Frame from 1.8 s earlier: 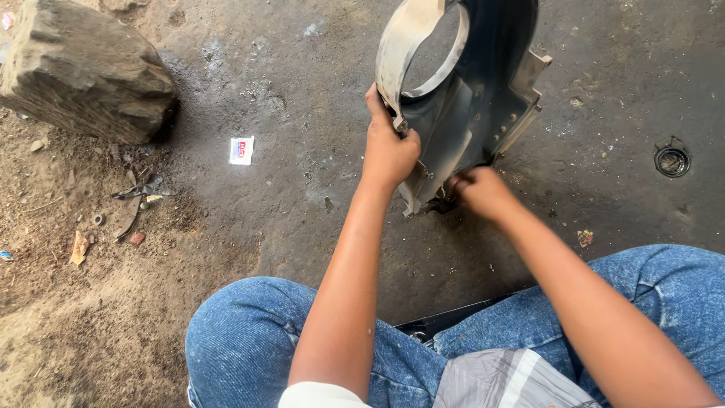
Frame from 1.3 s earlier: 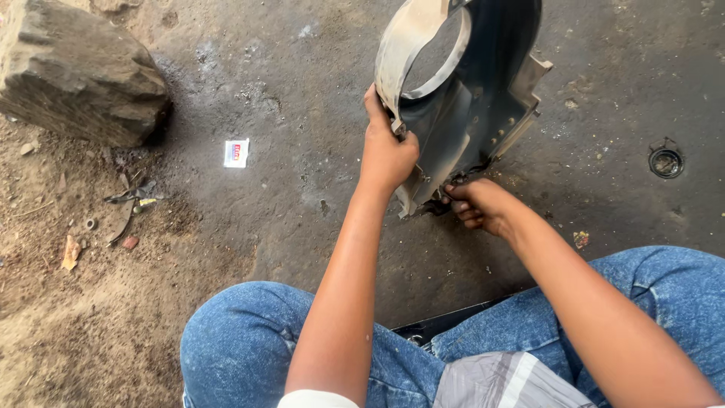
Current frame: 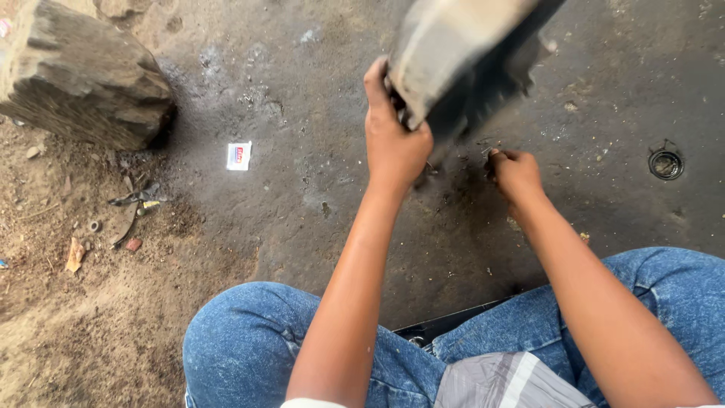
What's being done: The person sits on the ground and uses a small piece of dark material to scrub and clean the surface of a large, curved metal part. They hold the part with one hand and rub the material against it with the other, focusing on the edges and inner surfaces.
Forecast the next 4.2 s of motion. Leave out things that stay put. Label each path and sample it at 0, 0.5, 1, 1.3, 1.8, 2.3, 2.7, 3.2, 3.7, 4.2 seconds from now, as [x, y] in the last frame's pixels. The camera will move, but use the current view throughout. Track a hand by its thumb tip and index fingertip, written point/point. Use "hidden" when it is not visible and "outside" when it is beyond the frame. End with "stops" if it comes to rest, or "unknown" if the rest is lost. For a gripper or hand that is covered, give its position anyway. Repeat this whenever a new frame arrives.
large curved engine cover with round opening: [470, 62] [535, 101] [367, 54] [402, 66] [345, 69] [348, 72] stops
small dark scrubbing piece: [494, 156] [497, 152] [500, 147] [514, 140] [475, 164] [474, 165] [493, 151] [489, 155] [487, 155] [471, 166]
left hand: [416, 116]/[384, 57] [443, 131]/[442, 85] [352, 109]/[296, 86] [365, 113]/[321, 79] [343, 123]/[282, 100] [345, 118]/[284, 96] [348, 119]/[285, 91] [349, 117]/[288, 85] stops
right hand: [492, 148]/[484, 164] [494, 144]/[493, 131] [502, 143]/[499, 161] [503, 140]/[505, 147] [474, 172]/[470, 151] [462, 167]/[470, 159] [478, 156]/[499, 153] [476, 158]/[483, 145] [475, 160]/[483, 146] [460, 176]/[467, 161]

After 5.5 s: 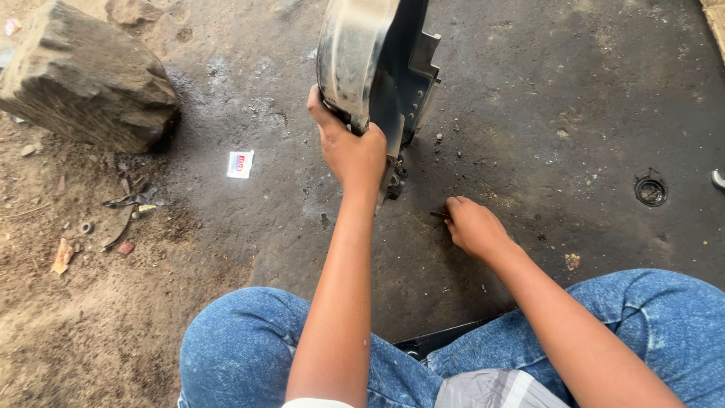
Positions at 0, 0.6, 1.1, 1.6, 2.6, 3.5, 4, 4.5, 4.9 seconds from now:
large curved engine cover with round opening: [383, 77] [368, 111] [462, 86] [472, 96] [461, 95] [455, 96] [426, 106] stops
small dark scrubbing piece: [442, 213] [421, 261] [484, 191] [459, 193] [454, 186] [463, 168] [462, 189] [459, 203] [459, 196]
left hand: [366, 124]/[314, 83] [335, 139]/[301, 135] [413, 127]/[388, 68] [428, 126]/[403, 73] [431, 123]/[394, 72] [425, 124]/[387, 77] [392, 121]/[353, 91] stops
right hand: [449, 222]/[453, 214] [427, 276]/[430, 271] [488, 190]/[487, 184] [466, 206]/[463, 193] [460, 190]/[464, 191] [460, 169]/[460, 172] [459, 189]/[469, 197] [455, 201]/[464, 201] [462, 202]/[461, 193]

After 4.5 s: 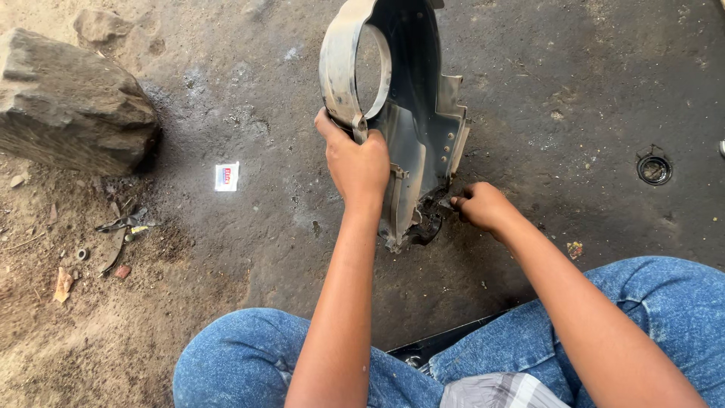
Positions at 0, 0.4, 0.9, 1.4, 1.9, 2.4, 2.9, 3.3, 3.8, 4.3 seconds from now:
large curved engine cover with round opening: [402, 111] [405, 110] [394, 109] [395, 116] [396, 113] [394, 116] [396, 118] [390, 121] stops
small dark scrubbing piece: [455, 201] [454, 194] [442, 193] [457, 190] [451, 191] [455, 190] [441, 197] [447, 192] [461, 195] [447, 195]
left hand: [369, 132]/[323, 104] [370, 132]/[327, 101] [373, 141]/[323, 114] [366, 139]/[320, 115] [366, 138]/[322, 113] [362, 138]/[319, 112] [360, 138]/[323, 112] [354, 141]/[319, 120] stops
right hand: [451, 200]/[460, 197] [457, 200]/[456, 191] [448, 199]/[447, 192] [455, 193]/[458, 186] [450, 195]/[452, 190] [456, 194]/[458, 190] [444, 199]/[445, 194] [450, 197]/[451, 189] [465, 200]/[462, 194] [461, 211]/[451, 197]

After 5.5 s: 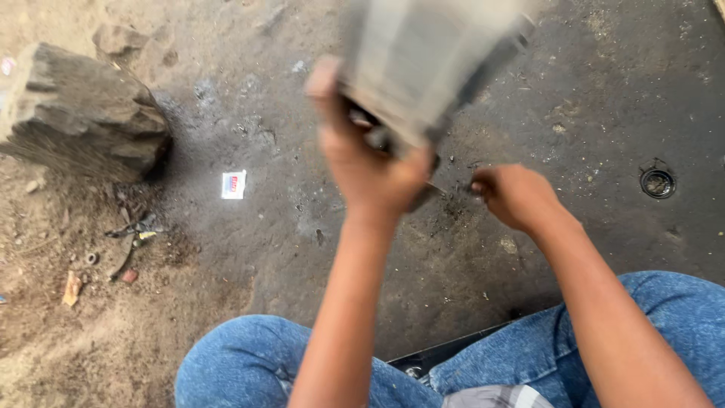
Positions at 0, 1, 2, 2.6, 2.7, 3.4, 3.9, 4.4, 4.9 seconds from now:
large curved engine cover with round opening: [431, 74] [403, 122] [427, 124] [422, 124] [421, 121] [429, 121] [426, 121] stops
small dark scrubbing piece: [478, 187] [460, 198] [451, 207] [446, 210] [446, 209] [442, 213] [440, 212] [448, 207] [448, 207]
left hand: [409, 110]/[354, 69] [356, 155]/[358, 149] [383, 152]/[382, 140] stops
right hand: [479, 188]/[473, 186] [467, 192]/[471, 186] [443, 214]/[451, 212] [441, 215]/[449, 208] [441, 216]/[449, 211] [438, 212]/[445, 221] [437, 217]/[446, 225] [446, 213]/[457, 212] [445, 214]/[456, 214]

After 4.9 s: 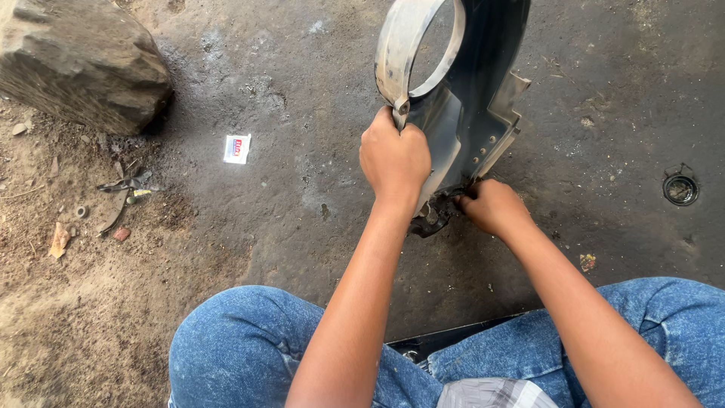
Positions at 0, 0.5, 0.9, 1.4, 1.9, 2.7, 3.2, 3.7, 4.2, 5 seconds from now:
large curved engine cover with round opening: [455, 96] [453, 96] [450, 97] [451, 99] [446, 98] [443, 96] [440, 99] stops
small dark scrubbing piece: [462, 194] [459, 197] [465, 194] [457, 202] [458, 199] [466, 194] [473, 195] [477, 170] [510, 134] [592, 117]
left hand: [405, 127]/[402, 115] [405, 127]/[401, 116] [400, 125]/[399, 116] [399, 124]/[398, 119] [397, 126]/[397, 116] [390, 128]/[391, 117] [388, 126]/[391, 121] stops
right hand: [459, 200]/[469, 202] [453, 200]/[461, 196] [459, 198]/[466, 191] [452, 206]/[456, 196] [488, 214]/[459, 198] [478, 203]/[460, 187] [486, 194]/[474, 194] [470, 176]/[469, 182] [511, 139]/[501, 142] [560, 123]/[583, 149]

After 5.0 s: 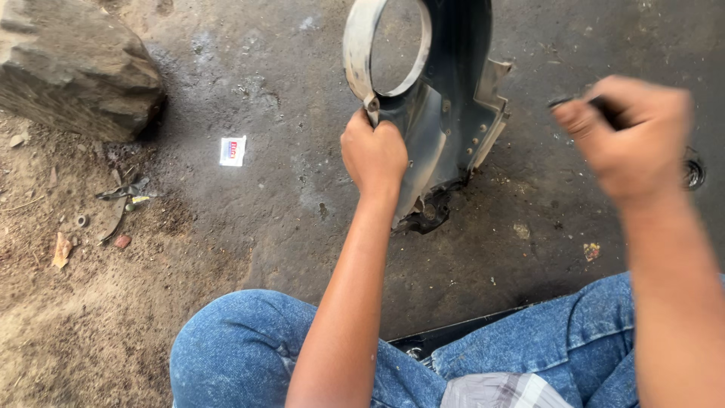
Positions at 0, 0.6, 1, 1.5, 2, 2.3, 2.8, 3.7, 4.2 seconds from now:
large curved engine cover with round opening: [431, 93] [430, 96] [428, 99] [450, 100] [452, 75] [445, 77] [459, 83] stops
small dark scrubbing piece: [589, 108] [565, 114] [551, 133] [498, 187] [482, 182] [475, 183] [482, 170] [485, 166] [481, 174]
left hand: [379, 125]/[383, 119] [379, 129]/[379, 119] [379, 129]/[379, 121] [395, 136]/[391, 118] [398, 134]/[399, 120] [395, 136]/[393, 115] [403, 137]/[396, 117] [401, 136]/[395, 111] [404, 136]/[392, 109]
right hand: [556, 115]/[581, 141] [540, 135]/[551, 124] [542, 159]/[552, 150] [513, 195]/[501, 178] [490, 191]/[490, 179] [487, 193]/[480, 172] [491, 176]/[485, 159] [502, 170]/[489, 154] [494, 183]/[481, 175]

